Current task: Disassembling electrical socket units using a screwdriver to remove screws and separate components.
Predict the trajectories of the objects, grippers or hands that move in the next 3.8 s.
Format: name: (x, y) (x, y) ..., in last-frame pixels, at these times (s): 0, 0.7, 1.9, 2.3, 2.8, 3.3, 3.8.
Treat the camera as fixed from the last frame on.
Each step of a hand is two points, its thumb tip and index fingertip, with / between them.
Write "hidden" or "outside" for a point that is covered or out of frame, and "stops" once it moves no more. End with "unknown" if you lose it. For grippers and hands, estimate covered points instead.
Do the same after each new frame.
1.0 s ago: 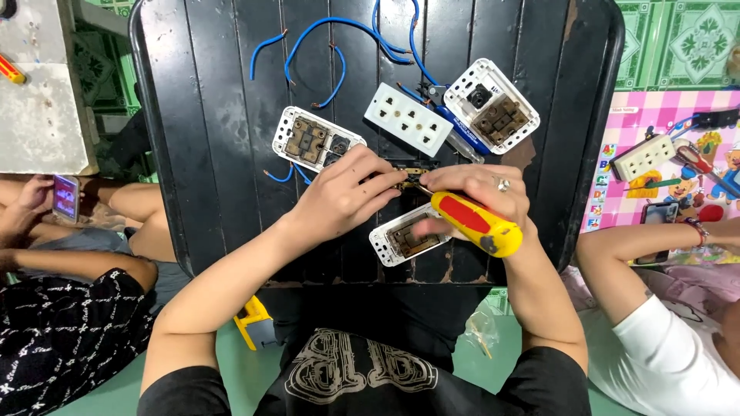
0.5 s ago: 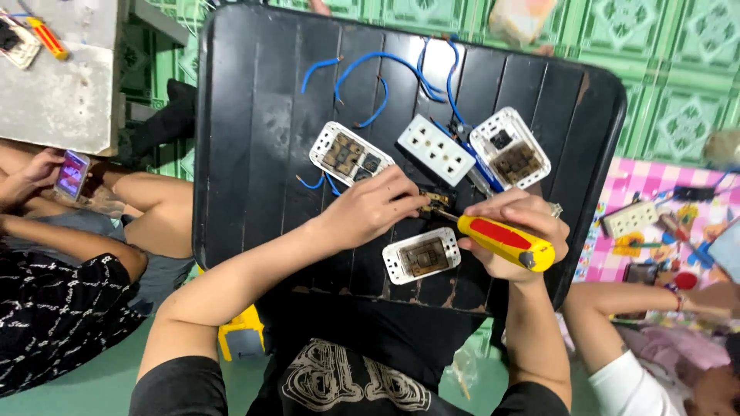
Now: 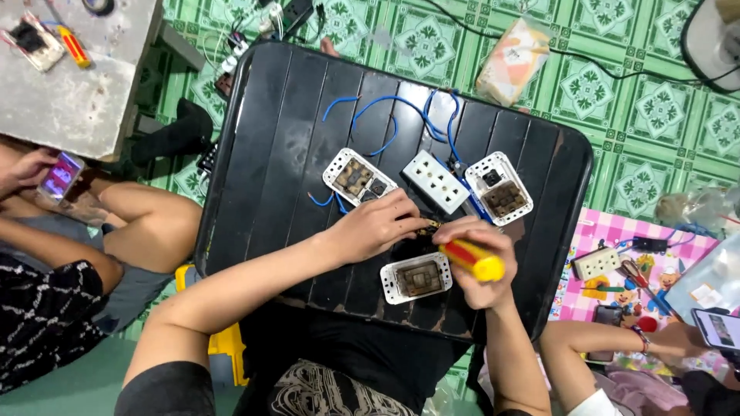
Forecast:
yellow and red screwdriver: (467, 255) (473, 265) (507, 249) (483, 258) (476, 271) (490, 248) (494, 257)
right hand: (447, 266)/(466, 235) (474, 298)/(521, 275) (452, 243)/(459, 221) (445, 251)/(447, 229) (443, 269)/(472, 214) (448, 256)/(479, 226) (449, 251)/(480, 233)

